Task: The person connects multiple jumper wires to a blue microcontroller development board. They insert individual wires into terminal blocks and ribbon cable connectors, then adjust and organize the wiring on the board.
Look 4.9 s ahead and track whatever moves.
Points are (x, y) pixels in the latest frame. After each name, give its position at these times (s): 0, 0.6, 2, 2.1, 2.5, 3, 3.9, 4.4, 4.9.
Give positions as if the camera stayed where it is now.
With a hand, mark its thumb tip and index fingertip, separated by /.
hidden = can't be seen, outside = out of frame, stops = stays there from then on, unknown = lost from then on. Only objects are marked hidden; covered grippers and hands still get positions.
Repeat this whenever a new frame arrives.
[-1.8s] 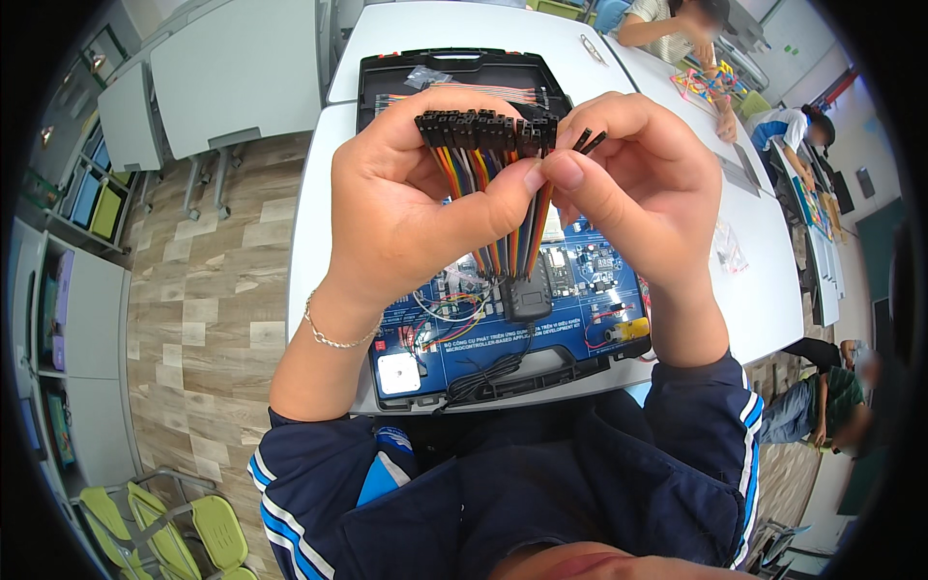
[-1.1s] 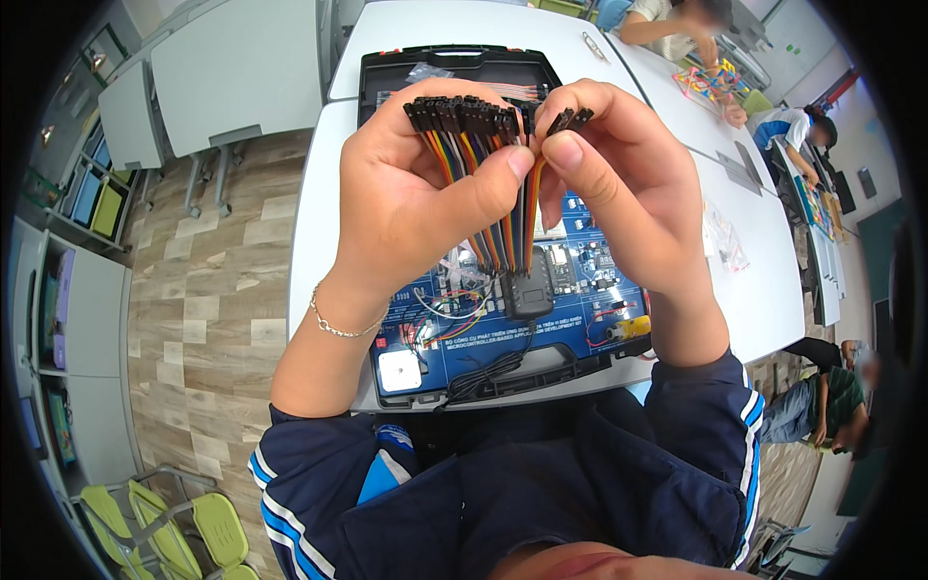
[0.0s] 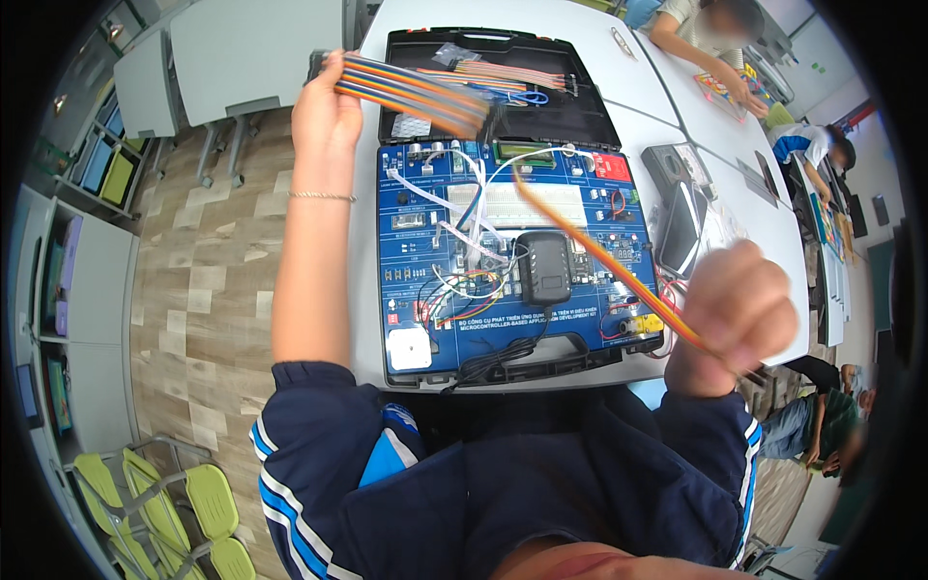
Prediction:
wide rainbow jumper wire ribbon: (409, 94) (461, 114) (488, 179) (488, 179) (488, 179) hidden hidden hidden hidden
yellow-orange-red jumper wire strip: (616, 270) (646, 271) (569, 356) (573, 362) (559, 356) (554, 348) (538, 320) (511, 305) (508, 312)
left hand: (332, 52)/(337, 49) (392, 85)/(386, 77) (515, 362)/(514, 299) (524, 363)/(523, 310) (519, 347)/(513, 320) (501, 348)/(493, 316) (489, 324)/(489, 302) (462, 323)/(452, 302) (466, 323)/(451, 305)
right hand: (685, 366)/(715, 355) (740, 212)/(702, 174) (552, 341)/(540, 332) (551, 344)/(539, 339) (534, 341)/(531, 332) (527, 335)/(525, 324) (508, 324)/(504, 306) (482, 318)/(478, 307) (481, 317)/(480, 306)

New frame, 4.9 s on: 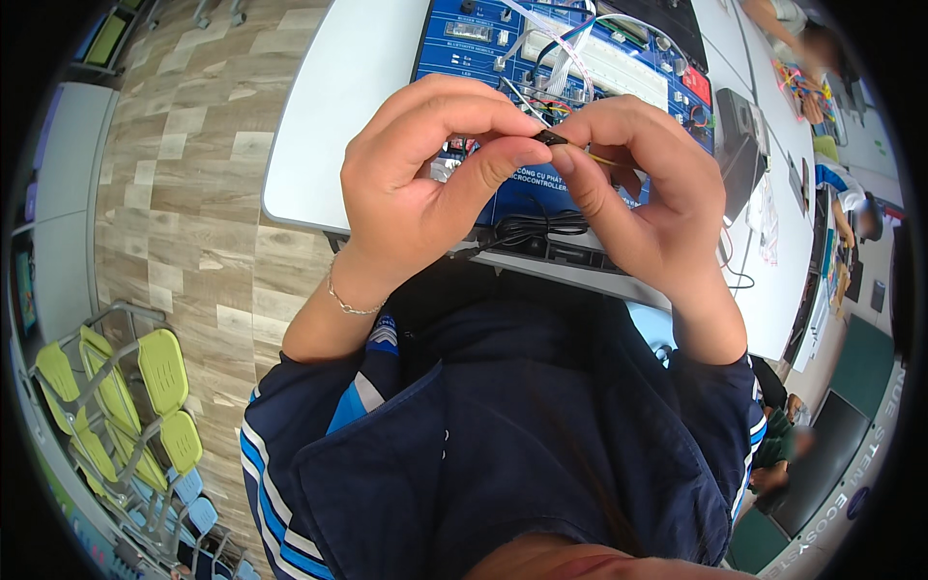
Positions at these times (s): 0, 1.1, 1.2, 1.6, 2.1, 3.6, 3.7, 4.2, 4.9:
yellow-orange-red jumper wire strip: (603, 159) (625, 159) (626, 160) (627, 158) (633, 138) (638, 143) (636, 141) (645, 142) (586, 129)
left hand: (540, 156)/(526, 124) (540, 148)/(544, 114) (543, 146)/(546, 111) (546, 159)/(553, 120) (539, 128)/(543, 102) outside outside outside outside
right hand: (559, 156)/(563, 140) (578, 152)/(579, 126) (579, 151)/(581, 126) (584, 155)/(589, 142) (584, 145)/(588, 123) (552, 178)/(540, 155) (554, 180)/(542, 156) (572, 199)/(542, 163) (571, 178)/(532, 152)

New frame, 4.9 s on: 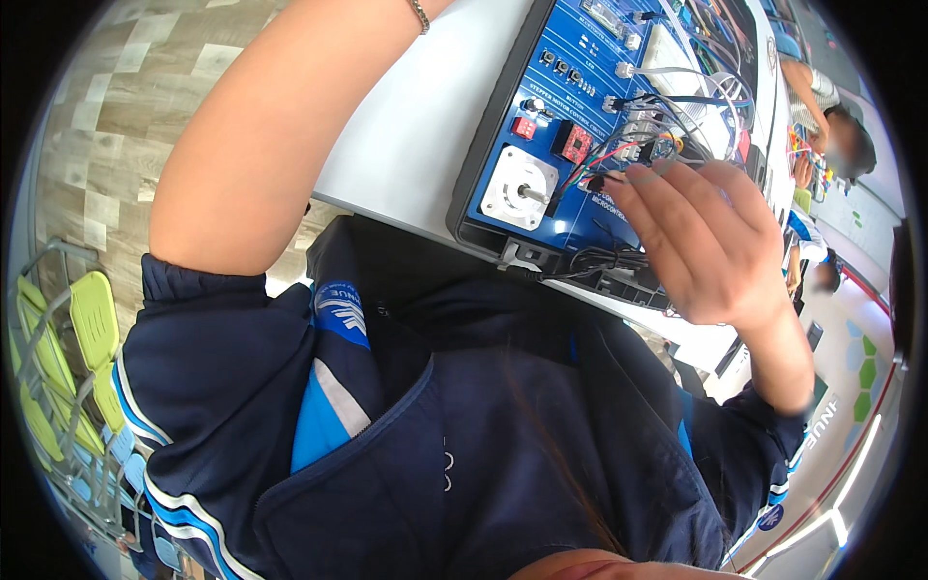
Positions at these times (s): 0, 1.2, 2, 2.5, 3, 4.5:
yellow-orange-red jumper wire strip: (689, 181) (690, 348) (735, 329) (754, 338) (759, 341) (761, 323)
right hand: (649, 215)/(630, 180) (710, 231)/(750, 247) (722, 230)/(754, 221) (770, 253)/(777, 218) (781, 243)/(777, 196) (769, 223)/(753, 215)

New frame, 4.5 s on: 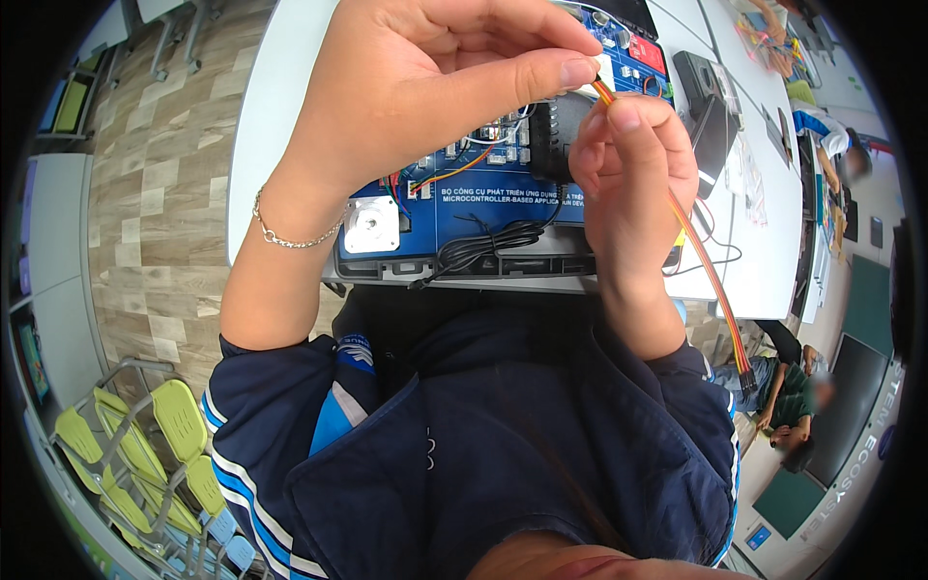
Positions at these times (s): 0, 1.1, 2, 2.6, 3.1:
left hand: (551, 68)/(555, 41) (554, 61)/(562, 37) (548, 62)/(553, 11) (550, 63)/(550, 19) (536, 53)/(540, 26)
right hand: (623, 109)/(603, 115) (627, 88)/(607, 91) (605, 85)/(591, 57) (587, 89)/(578, 58) (584, 85)/(566, 57)

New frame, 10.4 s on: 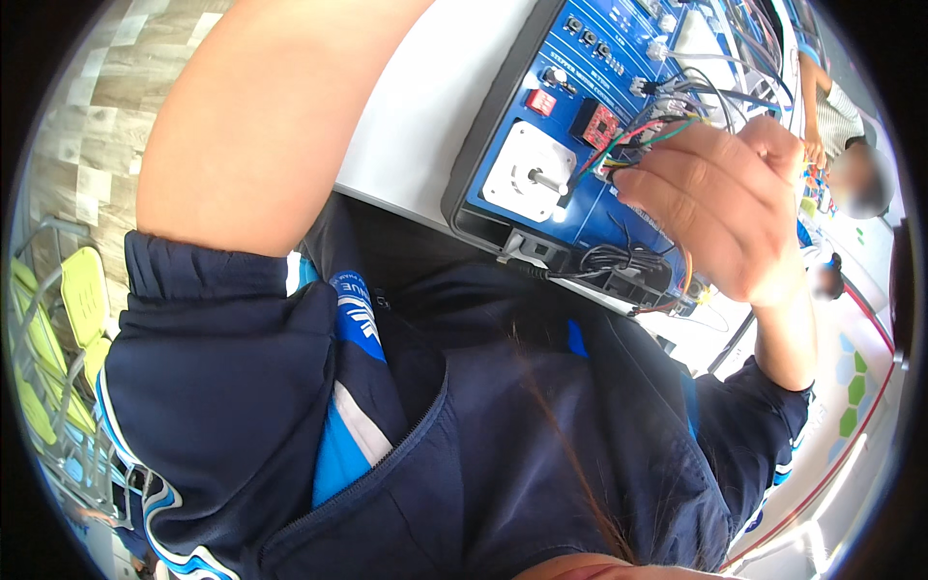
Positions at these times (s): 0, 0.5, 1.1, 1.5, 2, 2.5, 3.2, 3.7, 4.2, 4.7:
yellow-orange-red jumper wire strip: (682, 249) (685, 246) (631, 197) (657, 226) (668, 229) (705, 291) (689, 307) (691, 303) (703, 301) (704, 296)
right hand: (659, 211)/(641, 167) (663, 185)/(649, 150) (627, 296)/(643, 284) (691, 251)/(708, 253) (679, 185)/(696, 180) (699, 201)/(729, 206) (692, 199)/(739, 193) (698, 194)/(721, 189) (728, 206)/(730, 179) (729, 188)/(731, 158)

